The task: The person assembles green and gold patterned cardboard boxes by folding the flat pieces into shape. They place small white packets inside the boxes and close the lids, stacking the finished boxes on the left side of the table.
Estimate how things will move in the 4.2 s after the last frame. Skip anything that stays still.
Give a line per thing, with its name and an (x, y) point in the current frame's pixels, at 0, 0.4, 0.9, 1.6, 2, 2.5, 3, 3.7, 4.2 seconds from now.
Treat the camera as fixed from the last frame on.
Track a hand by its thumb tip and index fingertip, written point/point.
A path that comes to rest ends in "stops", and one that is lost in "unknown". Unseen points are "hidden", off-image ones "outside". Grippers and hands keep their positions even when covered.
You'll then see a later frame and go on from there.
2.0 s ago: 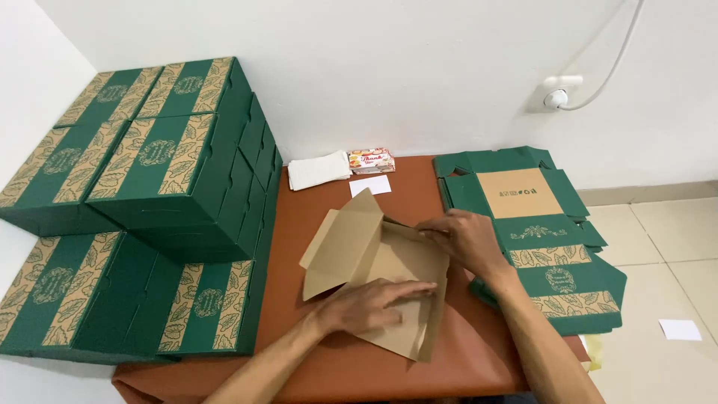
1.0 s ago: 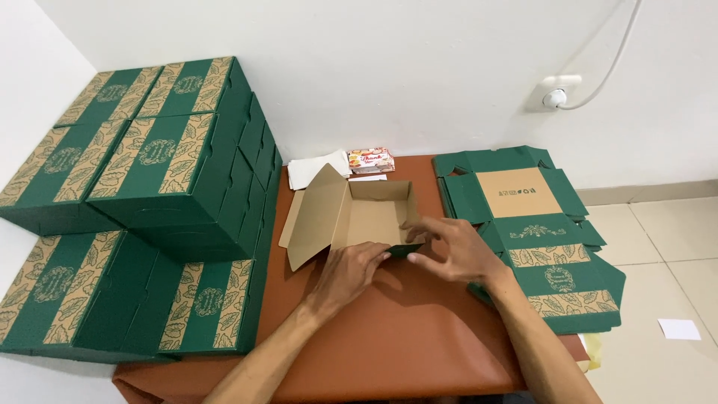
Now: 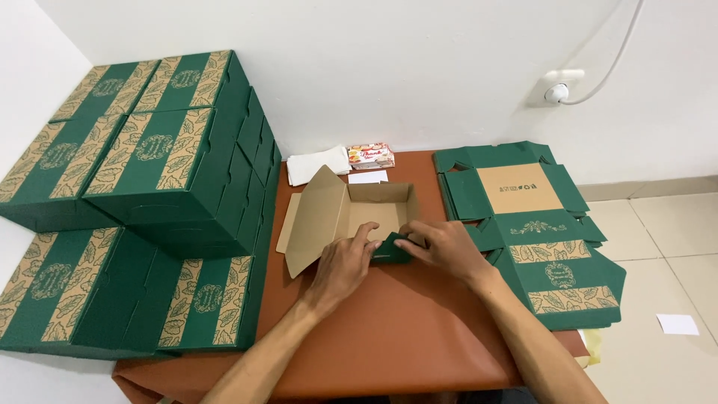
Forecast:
green and gold cardboard box: (359, 221) (361, 218) (361, 217) (361, 214) (361, 215) (362, 215) (360, 217) (393, 254) (398, 263)
left hand: (375, 242)/(377, 228) (372, 235)/(369, 223) (341, 258)/(363, 229) (362, 246)/(364, 240) (359, 240)/(364, 225) (366, 240)/(372, 233) (374, 249)/(371, 245) (371, 288)/(365, 287) (371, 284)/(366, 283)
right hand: (401, 240)/(404, 234) (407, 236)/(413, 226) (404, 239)/(412, 236) (400, 236)/(406, 235) (399, 242)/(408, 241) (395, 247)/(399, 239) (391, 250)/(397, 244) (444, 196)/(421, 189) (407, 218)/(410, 183)

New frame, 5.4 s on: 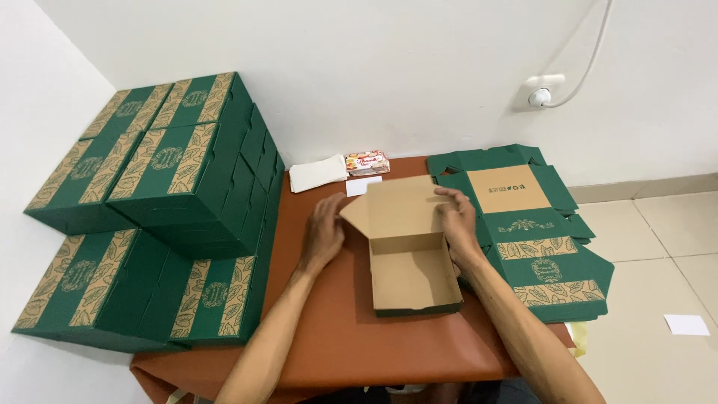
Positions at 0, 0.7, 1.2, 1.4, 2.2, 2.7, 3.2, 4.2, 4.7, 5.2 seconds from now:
green and gold cardboard box: (408, 249) (400, 243) (402, 244) (403, 243) (404, 244) (405, 244) (400, 244) (396, 249) (396, 242) (393, 226)
thank-you card: (362, 185) (362, 185) (362, 185) (362, 185) (366, 186) (352, 186) (380, 243) (389, 288) stops
white paper napkin: (317, 173) (317, 173) (317, 173) (317, 173) (317, 173) (317, 173) (317, 173) (320, 174) (346, 170) (379, 225)
left hand: (336, 224)/(346, 199) (350, 224)/(348, 203) (359, 225)/(361, 193) (365, 220)/(361, 185) (364, 221)/(363, 183) (351, 185)/(365, 187) (366, 216)/(368, 224) (317, 190)/(312, 187) (333, 181)/(335, 186) (368, 198)/(367, 200)
right hand: (443, 207)/(433, 192) (427, 197)/(432, 182) (432, 197)/(436, 187) (430, 198)/(434, 187) (428, 199)/(434, 186) (430, 197)/(434, 185) (430, 193)/(432, 183) (423, 197)/(426, 188) (424, 204)/(427, 181) (432, 196)/(464, 169)

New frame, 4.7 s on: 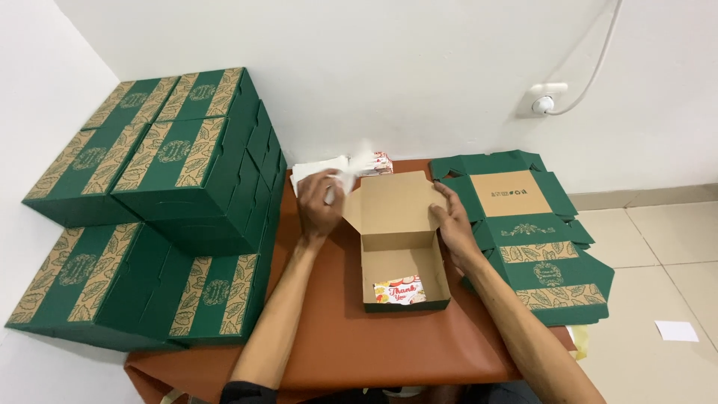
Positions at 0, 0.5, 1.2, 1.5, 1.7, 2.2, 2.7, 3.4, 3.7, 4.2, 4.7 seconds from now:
green and gold cardboard box: (401, 244) (397, 228) (387, 224) (386, 226) (382, 225) (384, 223) (384, 223) (385, 215) (388, 215) (386, 212) (386, 209)
white paper napkin: (351, 171) (384, 226) (384, 226) (384, 226) (384, 226) (384, 226) (384, 226) (384, 226) (384, 226) hidden hidden
left hand: (338, 181)/(340, 186) (374, 198)/(373, 201) (343, 204)/(346, 181) (346, 210)/(351, 186) (345, 209)/(350, 187) (334, 212)/(351, 189) (336, 215)/(344, 188) (347, 220)/(352, 198) (350, 221)/(356, 201) (349, 226)/(355, 205) (375, 238)/(374, 207)
right hand: (430, 207)/(433, 183) (436, 199)/(469, 173) (432, 201)/(434, 193) (425, 206)/(418, 192) (421, 206)/(412, 193) (424, 208)/(415, 188) (417, 211)/(413, 190) (416, 214)/(416, 192) (417, 209)/(419, 192) (416, 223)/(407, 197) (401, 228)/(400, 206)

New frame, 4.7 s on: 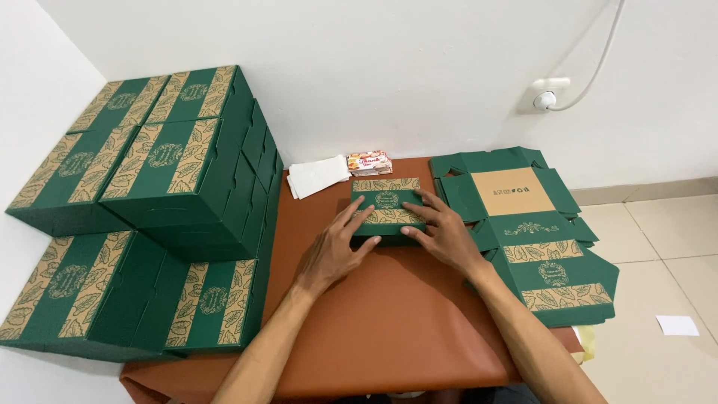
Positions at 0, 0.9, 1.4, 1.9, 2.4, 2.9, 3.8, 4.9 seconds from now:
green and gold cardboard box: (387, 210) (387, 210) (386, 210) (386, 211) (384, 212) (381, 214) (368, 212) (197, 292)
left hand: (376, 240)/(375, 208) (383, 247)/(378, 209) (373, 238)/(382, 220) (373, 238)/(382, 221) (374, 240)/(382, 222) (387, 246)/(345, 185) (374, 252)/(343, 197) (244, 315)/(243, 293)
right hand: (402, 230)/(401, 206) (393, 241)/(395, 207) (394, 233)/(384, 221) (393, 232)/(385, 219) (391, 229)/(390, 202) (393, 230)/(387, 209) (420, 210)/(414, 183) (411, 217)/(417, 189)

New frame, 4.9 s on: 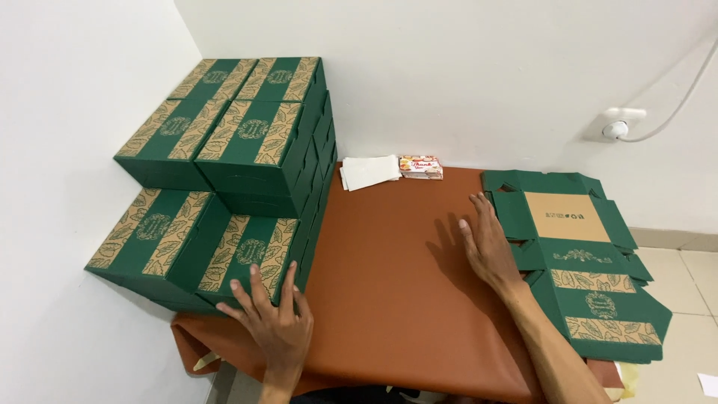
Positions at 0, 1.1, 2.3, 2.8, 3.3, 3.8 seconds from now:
green and gold flat box blank: (572, 256) (592, 227) (465, 182) (424, 156) (427, 208) (429, 210)
left hand: (290, 287)/(293, 266) (435, 258)/(433, 247) (430, 232)/(390, 190) (385, 193)/(361, 183) (393, 226)/(379, 197) (398, 209)/(396, 223)
right hand: (462, 222)/(470, 197) (577, 200)/(581, 185) (549, 213)/(546, 220) (475, 216)/(510, 182) (470, 233)/(471, 205) (467, 225)/(458, 212)

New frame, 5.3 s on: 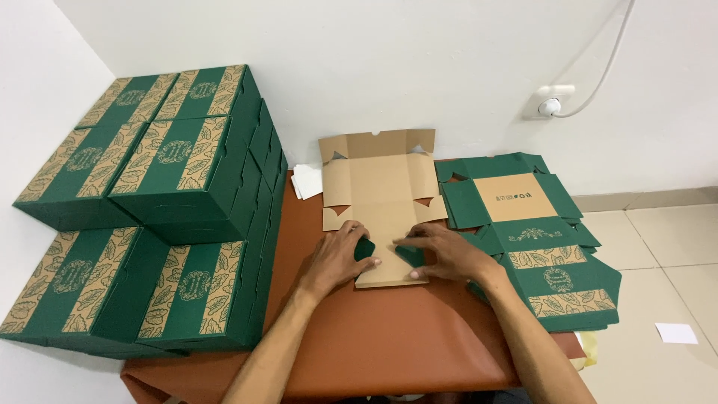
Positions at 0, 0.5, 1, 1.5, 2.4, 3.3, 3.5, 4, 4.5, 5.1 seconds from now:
green and gold flat box blank: (383, 210) (383, 209) (382, 208) (383, 208) (377, 208) (382, 214) (381, 214) (380, 192) (386, 209) (380, 220)
left hand: (375, 263)/(369, 241) (381, 293)/(374, 273) (396, 272)/(378, 269) (372, 279)/(384, 259) (356, 233)/(342, 189) (343, 234)/(342, 210) (391, 307)/(384, 275) (367, 228)/(364, 225) (361, 224)/(313, 179) (355, 217)/(328, 193)
right hand: (406, 280)/(396, 247) (425, 247)/(417, 232) (410, 273)/(414, 247) (402, 267)/(407, 245) (405, 240)/(407, 202) (412, 235)/(417, 220) (409, 234)/(416, 226) (431, 222)/(415, 210) (450, 205)/(449, 201) (400, 235)/(420, 195)

